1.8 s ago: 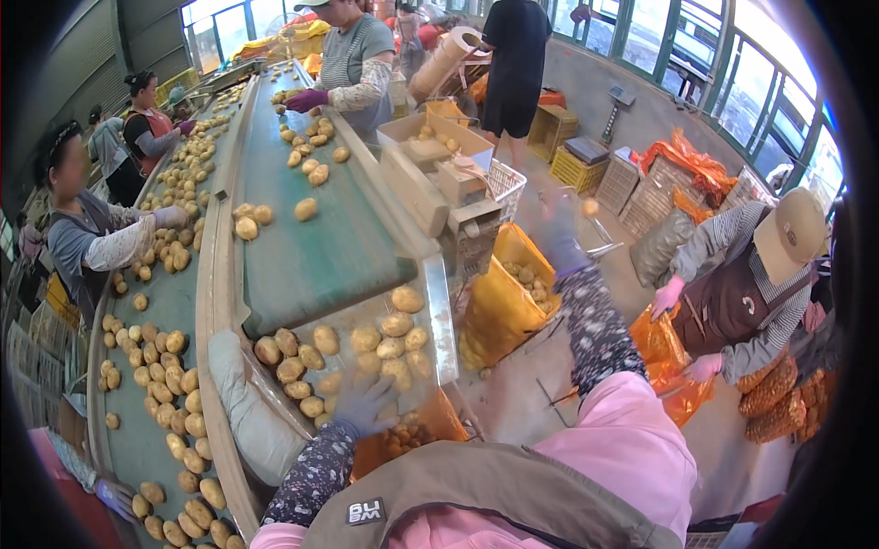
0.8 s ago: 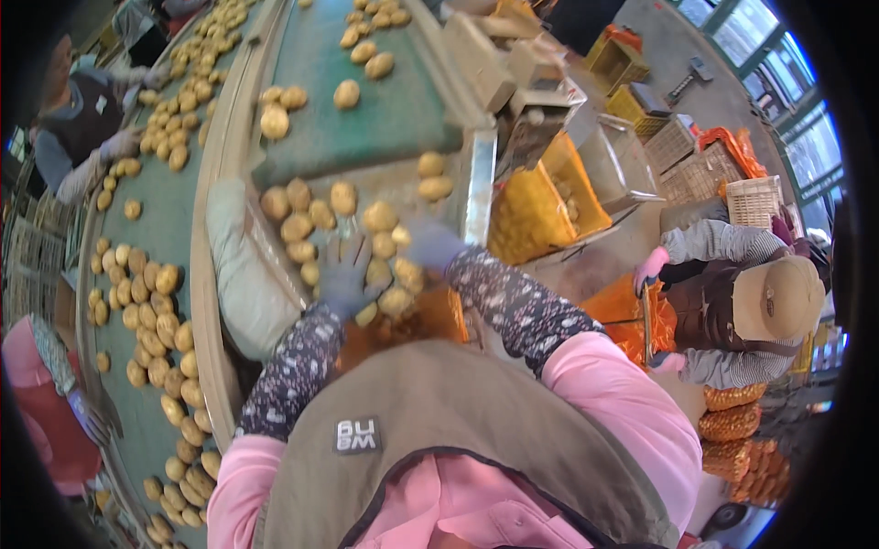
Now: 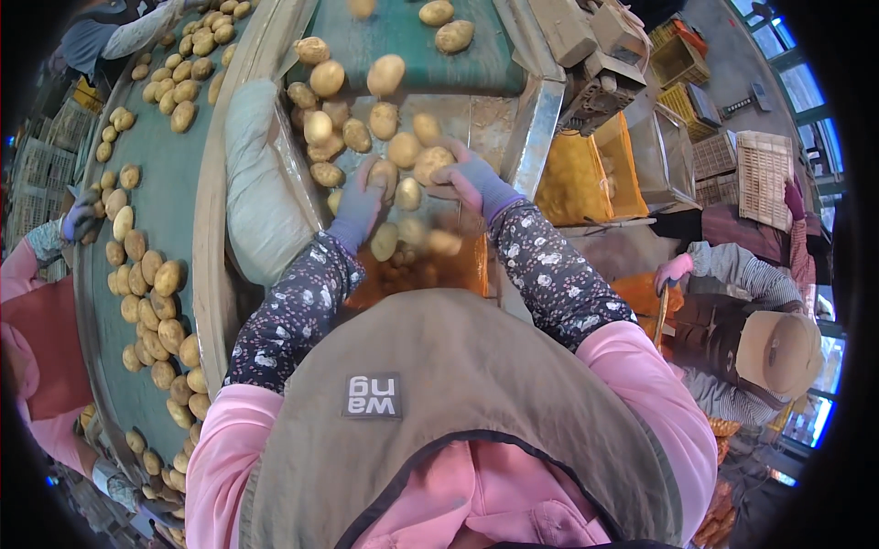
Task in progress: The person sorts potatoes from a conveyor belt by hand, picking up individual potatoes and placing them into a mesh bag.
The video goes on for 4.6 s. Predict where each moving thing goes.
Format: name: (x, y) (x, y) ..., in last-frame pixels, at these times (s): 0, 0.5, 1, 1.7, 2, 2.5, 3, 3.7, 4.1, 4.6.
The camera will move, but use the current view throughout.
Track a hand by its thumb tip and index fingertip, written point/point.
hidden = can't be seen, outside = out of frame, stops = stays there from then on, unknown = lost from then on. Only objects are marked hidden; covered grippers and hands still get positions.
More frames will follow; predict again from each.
round pale yellow potato: hidden (416, 149) (416, 149) (416, 149) (429, 169) (432, 168) (424, 165) (674, 174) (643, 151) (652, 158)
left hand: (387, 182)/(379, 158) (408, 224)/(418, 185) (401, 198)/(396, 158) (400, 178)/(390, 159) (403, 201)/(407, 169) (421, 226)/(431, 216) (417, 232)/(431, 217) (423, 234)/(442, 216) stops
right hand: (429, 173)/(425, 147) (428, 194)/(435, 160) (422, 198)/(411, 154) (401, 212)/(400, 162) (415, 187)/(420, 145) (442, 146)/(411, 161) (434, 143)/(406, 164) (646, 152)/(660, 146) (626, 161)/(632, 132) (608, 161)/(616, 130)

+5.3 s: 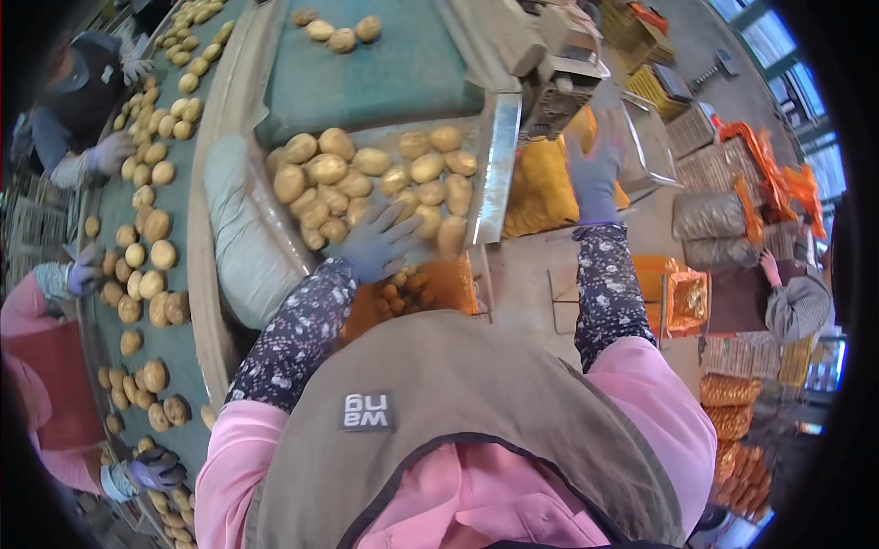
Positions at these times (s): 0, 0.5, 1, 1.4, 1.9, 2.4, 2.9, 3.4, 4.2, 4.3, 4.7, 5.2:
blemished brown potato: hidden hidden (340, 223) (622, 112) hidden hidden hidden hidden hidden hidden hidden hidden
oval yellow potato: hidden hidden hidden (324, 191) (324, 191) (315, 200) (381, 157) hidden hidden hidden hidden hidden
large oval yellow potato: hidden hidden hidden hidden hidden hidden hidden hidden (354, 153) (371, 151) (417, 150) (594, 200)
left hand: (397, 259)/(411, 240) (399, 299)/(403, 294) (393, 281)/(390, 280) (394, 269)/(405, 237) (394, 268)/(402, 239) (395, 276)/(397, 246) (390, 280)/(406, 249) (393, 282)/(409, 248) (396, 277)/(404, 248) (392, 269)/(396, 237) (391, 265)/(397, 235) (387, 261)/(388, 231)
right hand: (562, 126)/(586, 106) (325, 228)/(317, 208) (335, 225)/(331, 206) (608, 111)/(627, 102) (349, 185)/(343, 167) (321, 222)/(305, 198) (365, 152)/(360, 140) (364, 188)/(363, 177) (371, 122)/(348, 121) (380, 125)/(352, 137) (419, 147)/(397, 131) (617, 183)/(596, 176)

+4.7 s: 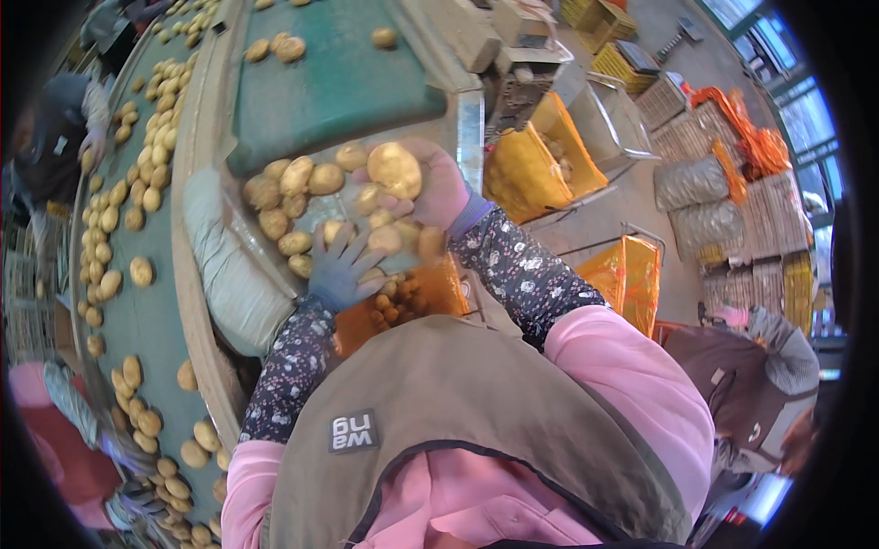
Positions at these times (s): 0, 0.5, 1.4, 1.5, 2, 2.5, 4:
large oval yellow potato: (394, 170) (577, 194) (562, 209) (553, 226) (656, 113) hidden hidden
left hand: (382, 281)/(384, 250) (378, 276)/(376, 247) (378, 279)/(378, 250) (381, 281)/(381, 250) (381, 282)/(378, 250) (381, 274)/(370, 237) (375, 276)/(375, 245)
right hand: (396, 168)/(372, 153) (598, 174)/(576, 170) (547, 221)/(564, 190) (538, 233)/(552, 204) (622, 111)/(635, 103) (388, 223)/(380, 194) (360, 197)/(358, 179)

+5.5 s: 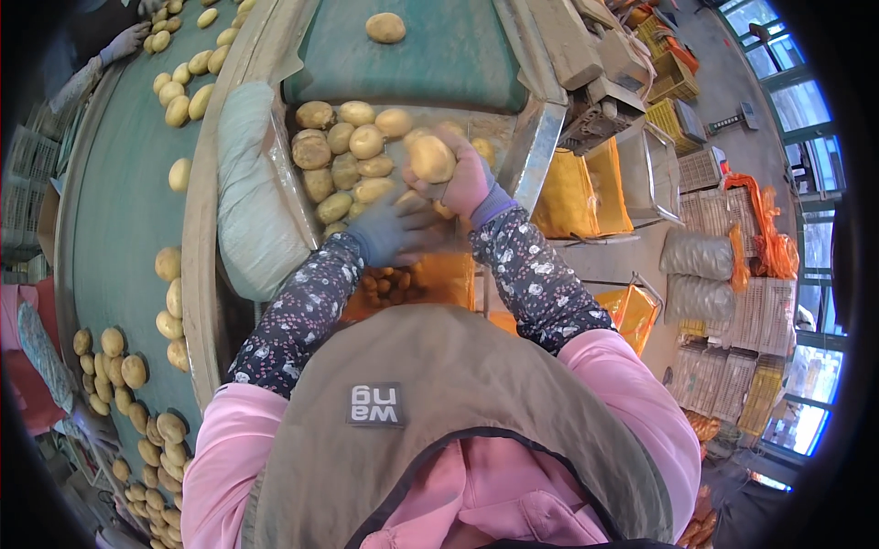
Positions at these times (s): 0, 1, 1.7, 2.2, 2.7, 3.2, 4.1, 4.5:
round golden potato: (431, 158) (668, 221) hidden hidden hidden hidden hidden hidden
large round tan potato: hidden hidden (380, 112) (402, 124) (428, 139) (426, 151) (679, 123) (729, 128)
left hand: (416, 260)/(440, 234) (429, 260)/(449, 239) (413, 243)/(425, 214) (409, 250)/(417, 214) (390, 219)/(386, 184) (392, 248)/(407, 226) (418, 279)/(432, 252) (419, 282)/(433, 254)
right hand: (425, 160)/(418, 141) (658, 217)/(672, 219) (427, 210)/(432, 182) (371, 148)/(371, 116) (436, 130)/(419, 116) (445, 124)/(397, 142) (714, 116)/(688, 87) (725, 123)/(757, 116)

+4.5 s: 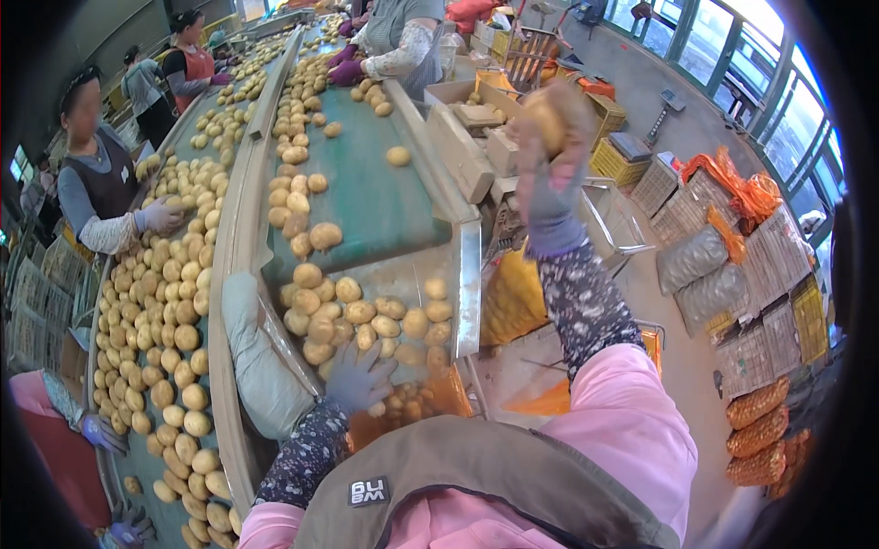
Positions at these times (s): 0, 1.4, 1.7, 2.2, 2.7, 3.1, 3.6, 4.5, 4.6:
round golden potato: hidden hidden hidden hidden (329, 295) (350, 291) (471, 260) hidden hidden
left hand: (390, 388)/(395, 362) (380, 359)/(365, 327) (389, 382)/(380, 351) (390, 384)/(391, 354) (393, 385)/(394, 360) (372, 347)/(355, 318) (381, 381)/(389, 359) (417, 421)/(409, 389) (411, 405)/(398, 372)
right hand: (531, 127)/(555, 92) (391, 337)/(384, 306) (329, 326)/(317, 303) (309, 310)/(299, 288) (324, 300)/(315, 289) (357, 264)/(329, 284) (469, 251)/(456, 245) (386, 355)/(371, 323) (391, 349)/(375, 324)

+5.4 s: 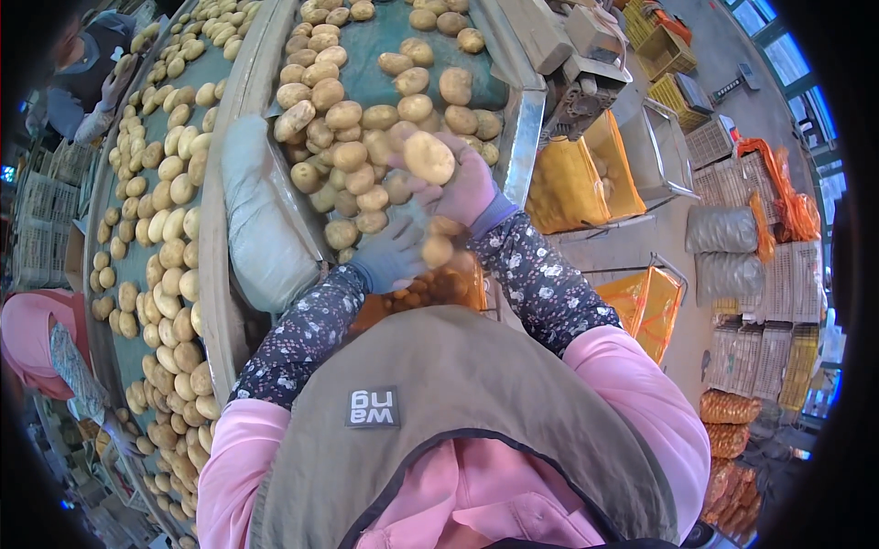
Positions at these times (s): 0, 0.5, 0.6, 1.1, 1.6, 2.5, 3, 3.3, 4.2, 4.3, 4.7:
oblong pale potato: (429, 156) (434, 177) hidden hidden hidden hidden hidden hidden hidden hidden hidden
left hand: (407, 282)/(424, 261) (406, 229)/(408, 197) (408, 239)/(412, 207) (402, 235)/(397, 203) (390, 248)/(390, 224) (386, 228)/(386, 198) (400, 234)/(403, 198) (397, 251)/(406, 222) (418, 249)/(432, 227) (418, 250)/(429, 226) (414, 242)/(411, 207)
right hand: (439, 129)/(399, 138) (426, 167)/(424, 149) (424, 186)/(426, 176) (419, 170)/(424, 143) (388, 222)/(383, 180) (414, 175)/(412, 156) (432, 165)/(420, 143) (434, 144)/(418, 132) (451, 204)/(445, 173) (434, 231)/(423, 200) (417, 240)/(413, 206)

